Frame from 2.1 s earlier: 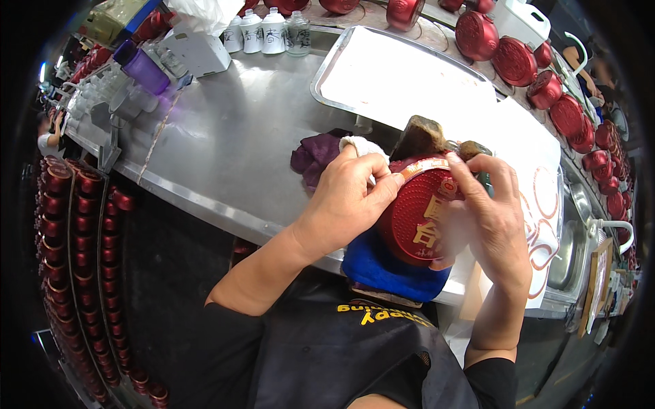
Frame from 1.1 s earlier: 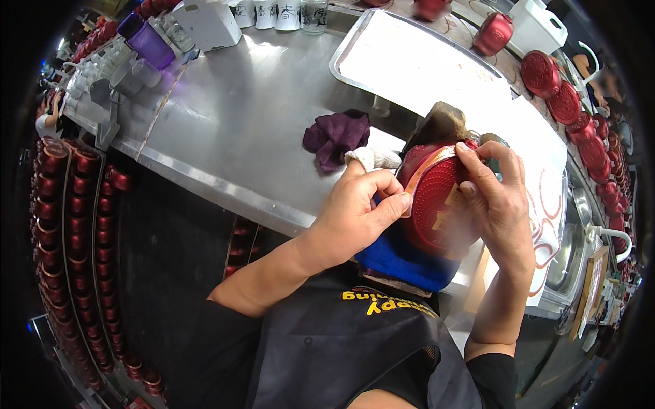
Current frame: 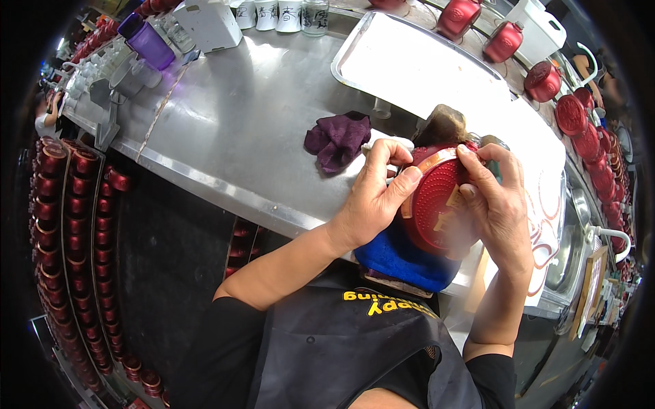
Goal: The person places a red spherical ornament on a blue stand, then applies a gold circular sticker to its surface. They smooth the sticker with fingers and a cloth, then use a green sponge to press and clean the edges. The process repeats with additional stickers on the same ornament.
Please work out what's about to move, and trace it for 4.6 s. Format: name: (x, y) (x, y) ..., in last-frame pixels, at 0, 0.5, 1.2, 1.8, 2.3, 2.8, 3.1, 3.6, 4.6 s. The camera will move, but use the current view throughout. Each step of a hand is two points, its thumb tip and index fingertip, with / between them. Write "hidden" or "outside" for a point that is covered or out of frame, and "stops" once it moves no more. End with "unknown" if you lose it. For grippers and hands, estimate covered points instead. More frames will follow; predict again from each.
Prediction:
gold ring sticker: (428, 163) (426, 164) (427, 164) (431, 162) (426, 163) (481, 167) (482, 180) (479, 187) (491, 198)
small white cloth: (387, 144) (391, 168) (391, 163) (391, 165) (413, 154) (438, 141) (452, 132) (460, 133) (471, 136)
green sponge: (491, 168) (492, 169) (492, 169) (492, 170) (499, 180) (505, 190) (508, 196) (513, 220) (517, 264)
left hand: (415, 175)/(405, 159) (411, 190)/(406, 163) (413, 189)/(405, 161) (416, 182)/(409, 151) (416, 204)/(405, 153) (446, 205)/(453, 152) (466, 196)/(470, 151) (469, 192)/(475, 153) (474, 191)/(481, 160)
right hand: (466, 189)/(462, 152) (468, 187)/(463, 151) (467, 187)/(462, 151) (464, 189)/(461, 153) (466, 184)/(461, 150) (482, 200)/(488, 166) (480, 207)/(488, 178) (447, 232)/(469, 224) (502, 263)/(511, 255)

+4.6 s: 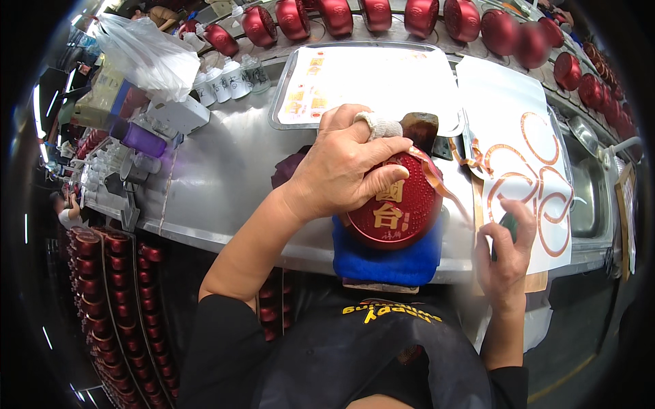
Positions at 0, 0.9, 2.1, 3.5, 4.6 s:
small white cloth: (381, 126) (389, 129) (391, 132) (390, 106) (399, 95)
green sponge: (506, 229) (465, 199) (466, 182) hidden hidden
left hand: (405, 175)/(406, 142) (409, 177)/(409, 144) (408, 183)/(420, 146) (408, 147)/(404, 140) (427, 152)/(409, 134)
right hand: (490, 233)/(492, 222) (442, 201)/(441, 188) (447, 202)/(435, 168) (438, 188)/(448, 189) (442, 183)/(446, 191)

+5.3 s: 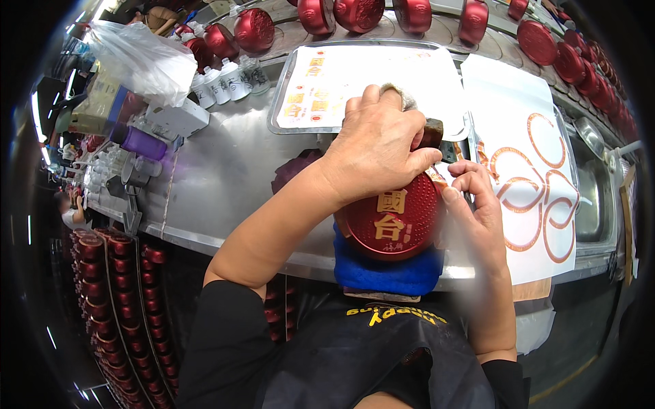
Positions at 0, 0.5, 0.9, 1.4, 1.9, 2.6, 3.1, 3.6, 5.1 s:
gold ring sticker: (437, 178) (434, 173) (433, 173) (441, 186) (444, 203) (441, 212) (434, 178) (433, 178) (438, 173)
small white cloth: (400, 97) (387, 98) (387, 137) (402, 149) (418, 163) (424, 167) (398, 208) (394, 203) (368, 223)
green sponge: hidden hidden hidden hidden hidden hidden (448, 225) (467, 221) (451, 249)
left hand: (432, 156)/(409, 136) (416, 139)/(407, 136) (409, 190)/(413, 147) (416, 211)/(423, 160) (426, 224)/(440, 176) (430, 227)/(445, 184) (427, 261)/(415, 238) (417, 248)/(409, 234) (392, 259)/(389, 254)
right hand: (444, 192)/(450, 198) (447, 195)/(451, 204) (447, 197)/(450, 205) (443, 216)/(450, 214) (447, 222)/(450, 219) (433, 240)/(435, 238) (462, 235)/(457, 197) (454, 236)/(440, 204) (446, 263)/(424, 234)

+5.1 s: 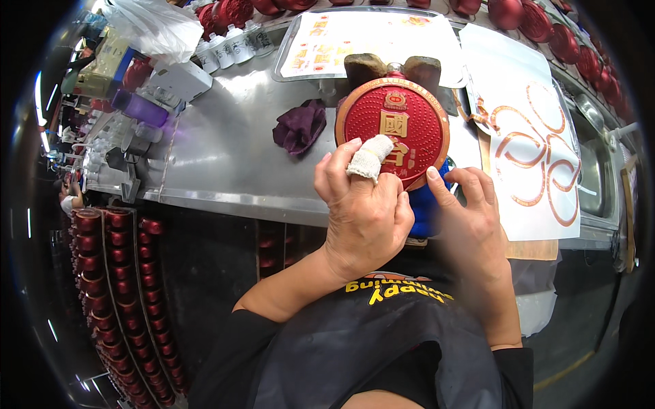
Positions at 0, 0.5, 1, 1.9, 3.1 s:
gold ring sticker: (438, 109) (436, 107) (437, 104) (425, 92) (423, 88)
small white cloth: (370, 157) (340, 153) (325, 150) (320, 140) (321, 146)
left hand: (395, 197)/(393, 190) (370, 188)/(368, 181) (366, 180)/(354, 175) (362, 161)/(349, 157) (387, 177)/(340, 129)
right hand: (451, 207)/(428, 170) (439, 212)/(418, 178) (435, 217)/(410, 184) (444, 220)/(410, 180) (449, 219)/(413, 179)

